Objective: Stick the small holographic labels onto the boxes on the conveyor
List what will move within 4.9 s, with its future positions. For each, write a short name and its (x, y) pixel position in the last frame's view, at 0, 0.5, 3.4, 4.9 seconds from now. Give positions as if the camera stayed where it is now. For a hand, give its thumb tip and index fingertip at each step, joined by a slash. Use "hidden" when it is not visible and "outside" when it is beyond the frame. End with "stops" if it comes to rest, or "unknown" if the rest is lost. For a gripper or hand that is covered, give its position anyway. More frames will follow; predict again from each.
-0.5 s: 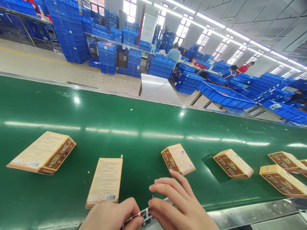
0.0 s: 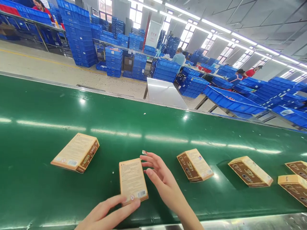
small holographic label: (144, 152) (150, 171) (211, 170) (211, 170)
small holographic label: hidden hidden (164, 179) (204, 182)
right hand: (150, 166)/(147, 154) (151, 170)/(150, 176) (167, 178)/(161, 178) (161, 216)/(157, 214)

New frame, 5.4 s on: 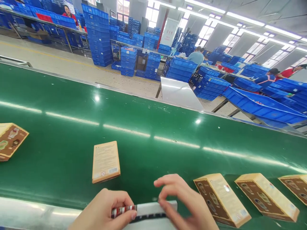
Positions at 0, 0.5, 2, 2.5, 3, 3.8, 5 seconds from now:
used holographic label sheet: (151, 215) hidden (148, 228) (141, 216) hidden hidden outside
small holographic label: hidden (130, 155) (209, 175) stops
small holographic label: hidden hidden hidden hidden (93, 146) (112, 159) (176, 178)
left hand: (133, 213)/(130, 224) (116, 216)/outside unknown
right hand: (160, 191)/(158, 197) (132, 153)/(134, 161) (157, 218)/(157, 222) (156, 204)/(154, 205) (102, 148)/(104, 147) (120, 155)/(124, 162) (140, 225)/(137, 220)

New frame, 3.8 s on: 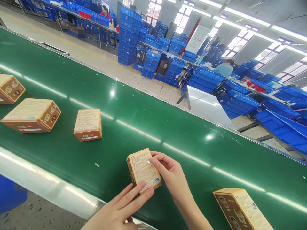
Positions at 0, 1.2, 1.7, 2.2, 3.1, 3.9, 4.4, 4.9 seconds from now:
used holographic label sheet: hidden outside (155, 222) (147, 215) (136, 204) (160, 211) (140, 210) hidden
small holographic label: (150, 161) (251, 210) stops
small holographic label: hidden hidden hidden (151, 144) (153, 145) (172, 153) stops
right hand: (151, 158)/(151, 165) outside (172, 211)/(159, 210) (155, 144)/(152, 149) (156, 142)/(154, 148) (171, 193)/(166, 189) (154, 196)/(143, 197) (157, 159)/(154, 165)

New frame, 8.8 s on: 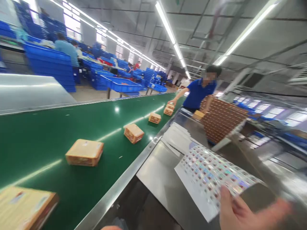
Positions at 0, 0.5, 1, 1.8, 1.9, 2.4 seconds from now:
full holographic label sheet: (216, 178) (162, 215) outside outside outside outside
small holographic label: hidden hidden outside (20, 214) (29, 208) hidden

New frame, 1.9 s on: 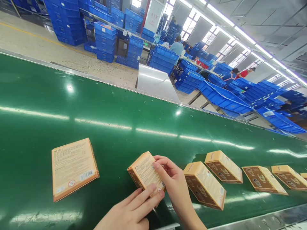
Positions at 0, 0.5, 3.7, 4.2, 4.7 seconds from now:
full holographic label sheet: (167, 227) (172, 228) outside outside (181, 222)
left hand: (145, 209)/(145, 223) (160, 217)/(145, 223) unknown
right hand: (155, 163)/(154, 170) (164, 156)/(169, 156) (172, 229)/outside (174, 216)/(168, 214) (217, 170)/(211, 170)

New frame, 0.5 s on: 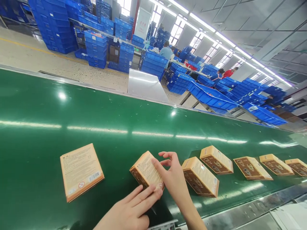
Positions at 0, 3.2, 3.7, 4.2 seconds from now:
full holographic label sheet: (164, 226) outside (149, 227) (171, 218)
right hand: (155, 156)/(160, 156) (157, 224)/outside (162, 212)/(157, 211) (202, 164)/(198, 165)

